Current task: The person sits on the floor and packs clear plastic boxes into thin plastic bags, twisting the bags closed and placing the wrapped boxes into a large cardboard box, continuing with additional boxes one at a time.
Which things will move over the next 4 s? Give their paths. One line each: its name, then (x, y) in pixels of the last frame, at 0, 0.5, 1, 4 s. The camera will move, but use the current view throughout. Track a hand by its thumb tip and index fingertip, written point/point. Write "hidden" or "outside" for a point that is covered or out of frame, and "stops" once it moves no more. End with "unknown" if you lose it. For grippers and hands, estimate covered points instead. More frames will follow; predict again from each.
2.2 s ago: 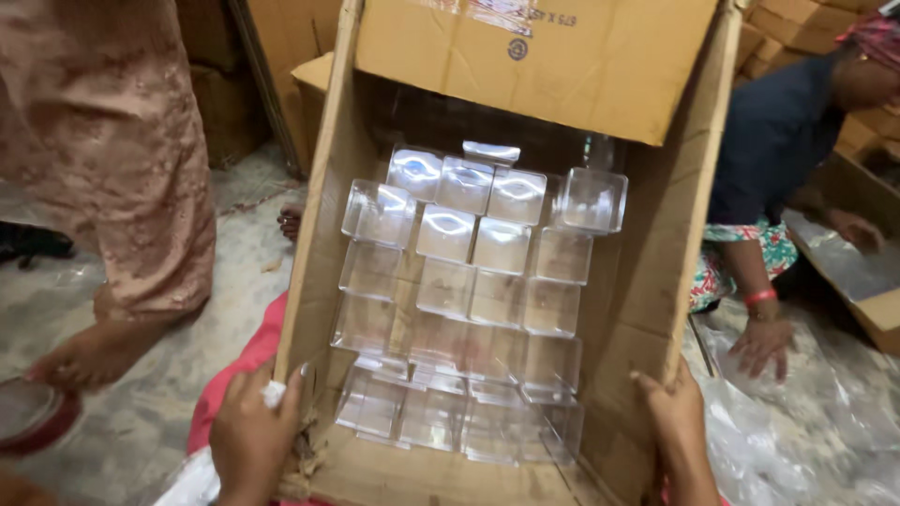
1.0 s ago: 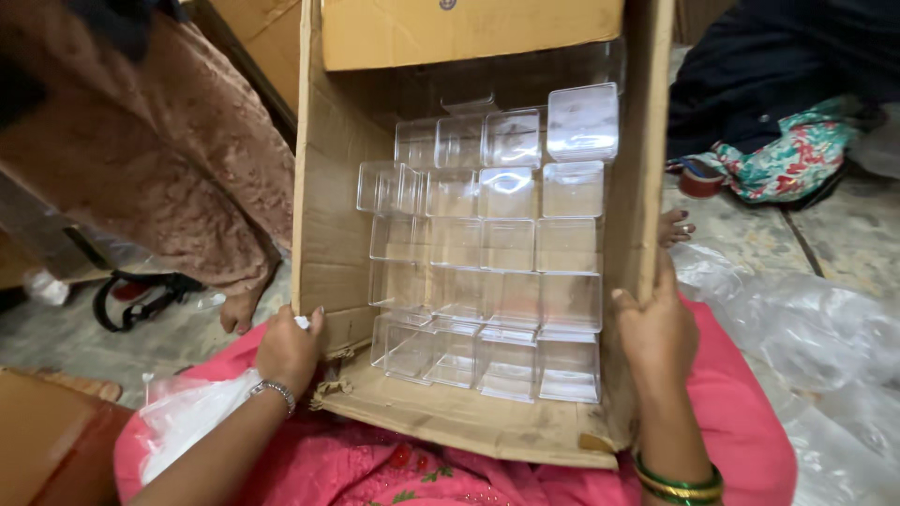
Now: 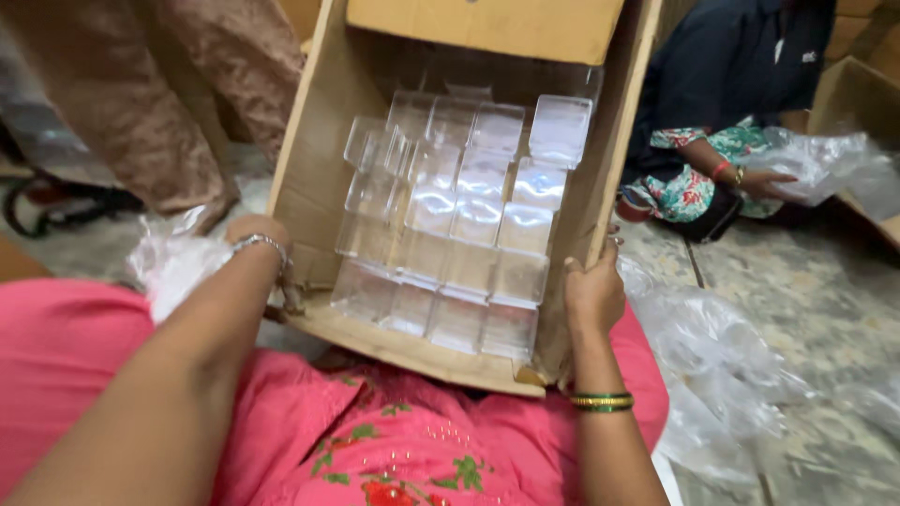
large open cardboard box: (457, 190) (462, 182) (473, 189) (475, 229)
bunch of thin plastic bags: (176, 260) (185, 275) (255, 259) (242, 203)
left hand: (286, 262)/(271, 242) (294, 229)/(283, 231) (307, 188)/(277, 192) (326, 140)/(307, 145)
right hand: (569, 260)/(607, 236) (581, 264)/(615, 248) (660, 215)/(760, 197) (395, 251)/(428, 207)

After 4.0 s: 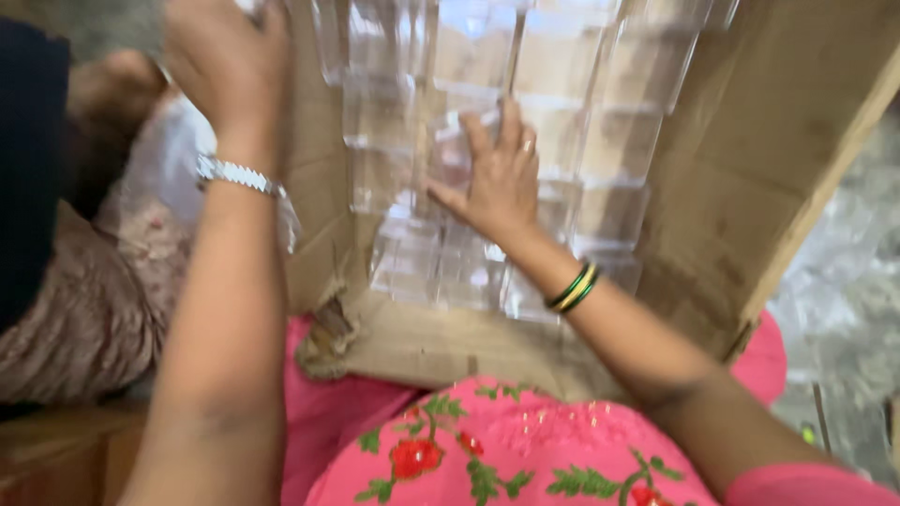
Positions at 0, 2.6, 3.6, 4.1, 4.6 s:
large open cardboard box: (541, 141) hidden (537, 27) (491, 133) hidden
bunch of thin plastic bags: (176, 162) hidden (206, 193) (230, 240) hidden
clear plastic box: hidden (600, 214) outside hidden hidden
right hand: (429, 186)/(469, 113) (603, 232)/(622, 176) outside unknown

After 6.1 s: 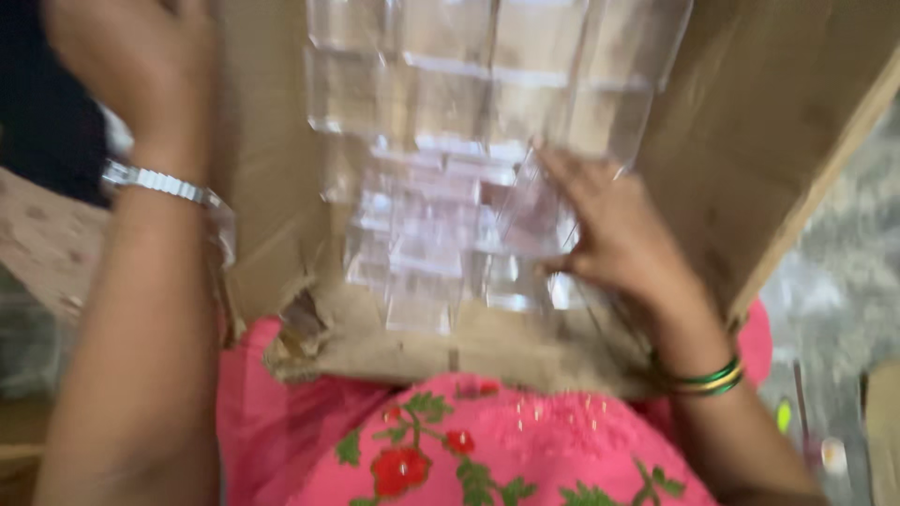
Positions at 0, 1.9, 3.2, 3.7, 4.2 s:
large open cardboard box: (499, 119) (537, 71) hidden hidden (501, 62)
bunch of thin plastic bags: (214, 218) (136, 138) hidden hidden (121, 151)
clear plastic box: hidden hidden hidden (637, 226) (587, 148)
left hand: outside/(149, 3) outside unknown
right hand: (549, 272)/(538, 152) (450, 318)/(435, 257) unknown

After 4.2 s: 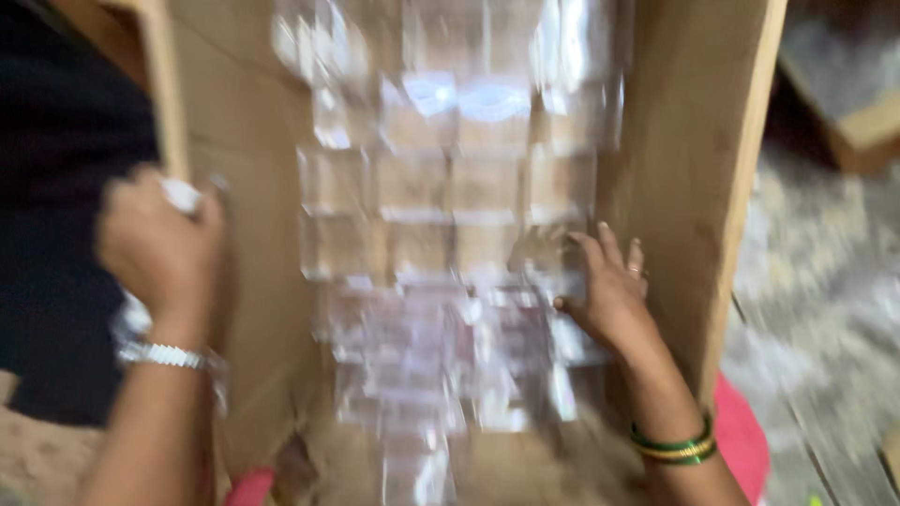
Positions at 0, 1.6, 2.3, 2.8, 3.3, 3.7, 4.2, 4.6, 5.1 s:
large open cardboard box: (464, 211) (454, 235) (469, 102) (432, 212) (458, 250) (477, 240) (520, 416) stops
bunch of thin plastic bags: (136, 323) (129, 318) (159, 322) (137, 336) (135, 322) (140, 301) (429, 498) outside outside
clear plastic box: hidden (555, 317) outside hidden hidden hidden hidden hidden hidden
left hand: (212, 190)/(168, 203) (213, 188)/(171, 189) (239, 193)/(206, 200) (221, 207)/(178, 201) (215, 193)/(175, 195) (218, 168)/(189, 184) (437, 426)/(436, 379) (481, 396)/(508, 339) (519, 410)/(493, 375)
right hand: (559, 302)/(575, 235) (581, 326)/(553, 281) outside unknown

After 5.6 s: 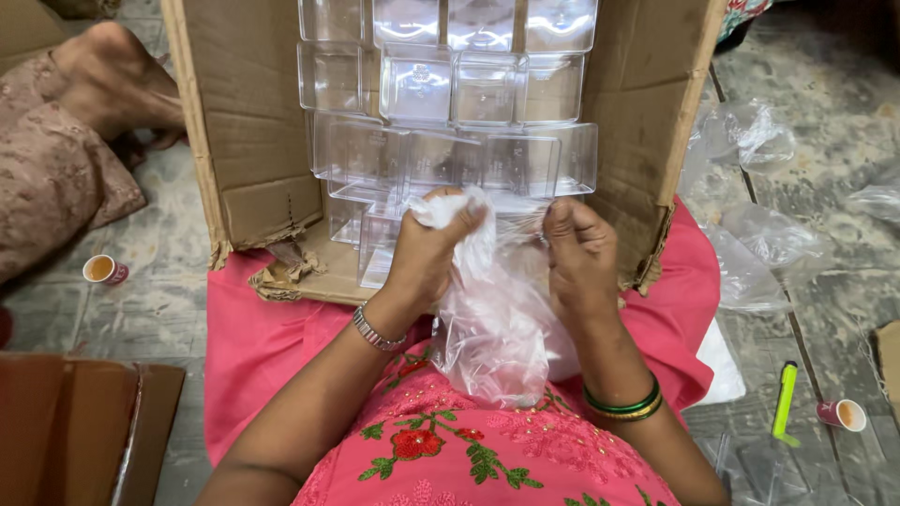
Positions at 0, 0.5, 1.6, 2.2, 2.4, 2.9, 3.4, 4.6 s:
bunch of thin plastic bags: (485, 302) (500, 301) (521, 310) (495, 330) (470, 361) (470, 306) (464, 331) (415, 308)
clear plastic box: hidden hidden (560, 234) (531, 246) (530, 267) (532, 265) (631, 240) (569, 358)
left hand: (481, 209)/(474, 204) (474, 200)/(492, 197) (513, 176)/(525, 176) (470, 183)/(470, 185) (454, 211)/(455, 194) (473, 202)/(486, 190) (539, 217)/(543, 207) (519, 279)/(509, 238)
right hand: (564, 204)/(548, 226) (657, 174)/(647, 170) (640, 177)/(627, 146) (604, 214)/(544, 201) (603, 221)/(567, 196) (570, 245)/(564, 216) (636, 227)/(626, 188) (570, 350)/(553, 274)

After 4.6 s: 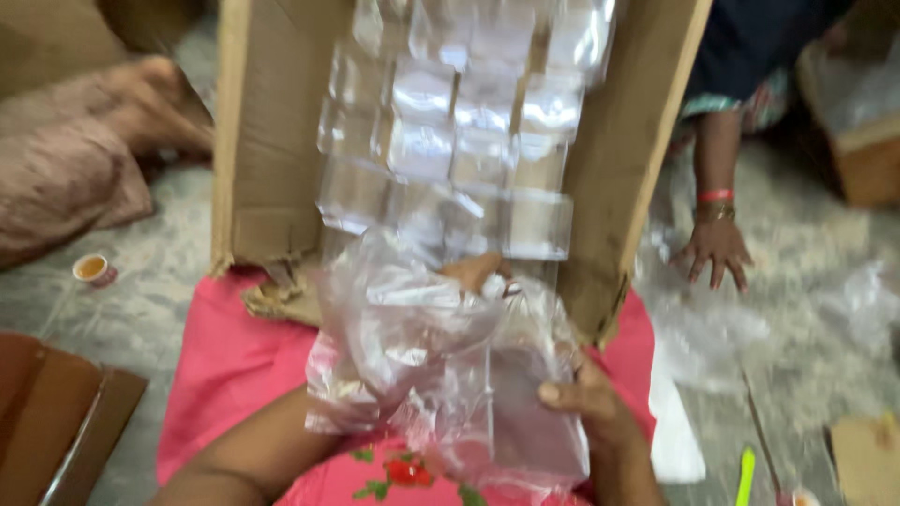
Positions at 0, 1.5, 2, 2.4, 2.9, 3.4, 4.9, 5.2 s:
bunch of thin plastic bags: (394, 337) (236, 284) (333, 309) (357, 312) (344, 300) (313, 354) (388, 334) (403, 290)
left hand: (491, 322)/(485, 285) (299, 213)/(250, 136) (401, 289)/(395, 244) (433, 283)/(434, 231) (400, 241)/(394, 196) (398, 278)/(398, 220) (381, 273)/(380, 269) (407, 211)/(399, 208)
right hand: (535, 405)/(526, 331) (439, 269)/(458, 225) (436, 282)/(460, 211) (491, 273)/(503, 233) (460, 296)/(472, 239) (470, 280)/(479, 233) (529, 269)/(538, 261) (483, 201)/(488, 187)

